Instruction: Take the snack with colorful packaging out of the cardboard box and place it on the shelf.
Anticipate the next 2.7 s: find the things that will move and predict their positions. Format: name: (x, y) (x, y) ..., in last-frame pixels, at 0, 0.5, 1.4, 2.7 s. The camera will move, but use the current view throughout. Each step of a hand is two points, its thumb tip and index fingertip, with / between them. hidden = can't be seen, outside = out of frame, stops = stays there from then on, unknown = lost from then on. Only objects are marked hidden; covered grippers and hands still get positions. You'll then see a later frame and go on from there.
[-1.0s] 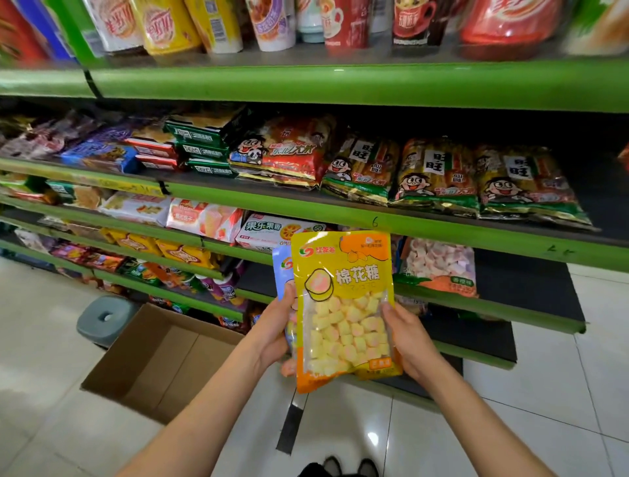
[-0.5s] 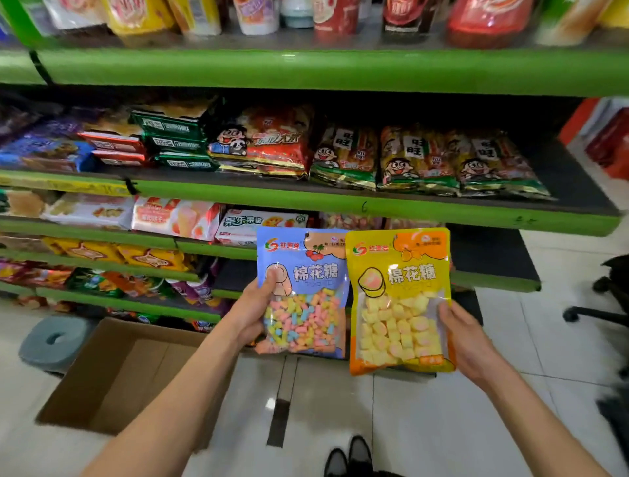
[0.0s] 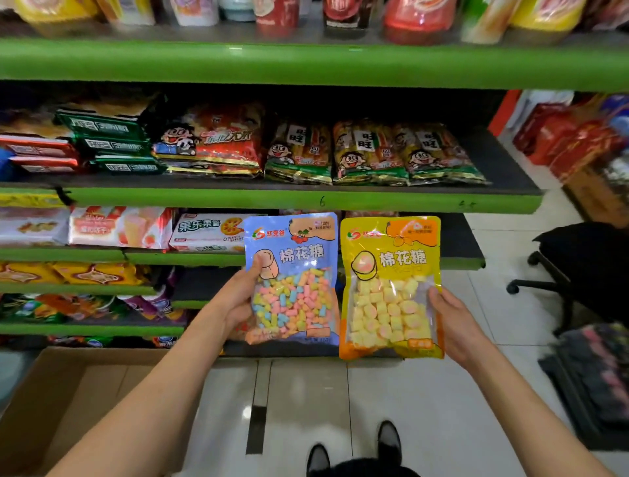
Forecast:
yellow marshmallow bag: (391, 287) (409, 281) (427, 234) (437, 231)
blue bag of multicolored marshmallows: (292, 280) (310, 274) (308, 281) (316, 232)
left hand: (264, 257)/(282, 267) (284, 250)/(299, 260) (279, 259)/(297, 268) (292, 238)/(297, 226)
right hand: (426, 289)/(411, 285) (444, 280)/(425, 275) (429, 233)/(436, 229) (332, 246)/(335, 222)

